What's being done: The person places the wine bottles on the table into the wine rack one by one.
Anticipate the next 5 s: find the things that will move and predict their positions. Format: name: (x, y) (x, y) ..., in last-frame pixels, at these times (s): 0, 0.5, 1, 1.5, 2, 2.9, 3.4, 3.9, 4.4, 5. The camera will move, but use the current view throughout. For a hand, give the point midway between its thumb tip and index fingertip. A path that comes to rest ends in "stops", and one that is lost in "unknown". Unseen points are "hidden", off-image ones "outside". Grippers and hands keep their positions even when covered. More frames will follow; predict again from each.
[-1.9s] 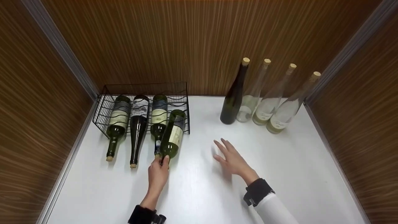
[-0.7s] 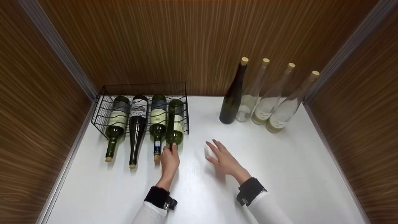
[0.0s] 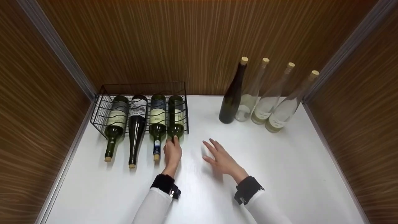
left hand: (180, 137) (182, 136) (182, 134) (182, 136) (180, 135) (180, 133) (186, 135) (196, 136) (204, 136) (206, 137)

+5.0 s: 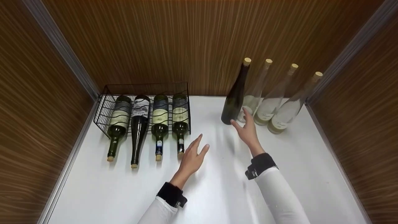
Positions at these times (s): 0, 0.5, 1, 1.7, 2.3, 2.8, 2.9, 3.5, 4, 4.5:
tall dark olive bottle with white label: (235, 98) (235, 98) (235, 98) (233, 98) (233, 101) (230, 110) (230, 110) stops
right hand: (241, 113) (243, 101) (243, 100) (241, 94) (240, 98) (237, 106) (236, 107) (231, 112) (231, 112) (232, 116)

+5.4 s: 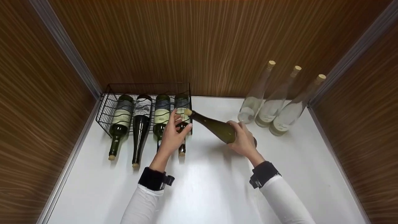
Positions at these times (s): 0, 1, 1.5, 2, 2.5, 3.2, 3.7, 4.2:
tall dark olive bottle with white label: (224, 131) (222, 142) (222, 143) (222, 142) (220, 142) (216, 140) (210, 134) (204, 126)
left hand: (187, 114) (199, 139) (202, 148) (206, 150) (207, 150) (204, 148) (201, 144) (194, 138)
right hand: (230, 132) (227, 140) (227, 140) (228, 139) (226, 138) (223, 135) stops

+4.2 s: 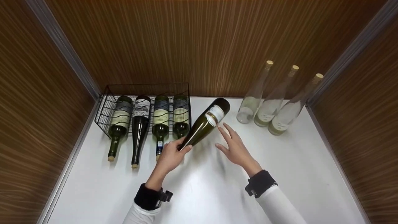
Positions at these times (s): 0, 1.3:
tall dark olive bottle with white label: (203, 126) (166, 111)
left hand: (193, 138) (159, 130)
right hand: (221, 134) (205, 137)

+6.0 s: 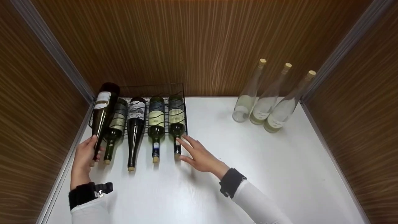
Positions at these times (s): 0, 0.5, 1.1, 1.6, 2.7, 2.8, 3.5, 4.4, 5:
left hand: (101, 134) (101, 134) (97, 130) (127, 128) (181, 141) (185, 142) (197, 139) (203, 139) (204, 140)
right hand: (182, 146) (183, 146) (188, 144) (196, 142) (215, 136) (219, 133) (241, 116) (254, 94) (255, 93)

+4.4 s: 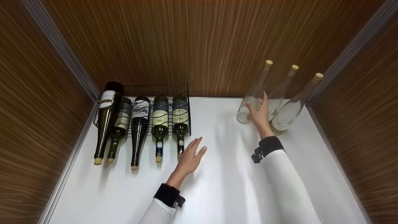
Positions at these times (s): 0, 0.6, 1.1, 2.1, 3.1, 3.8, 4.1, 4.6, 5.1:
clear glass bottle with cork: (253, 98) (253, 98) (252, 98) (246, 106) (243, 113) (236, 115) (232, 116) (226, 125) (224, 129)
left hand: (207, 140) (208, 141) (207, 140) (205, 142) (206, 142) (206, 131) (201, 126) (198, 124) (208, 132)
right hand: (259, 96) (260, 94) (259, 93) (251, 104) (244, 111) (236, 113) (233, 116) (228, 124) (225, 127)

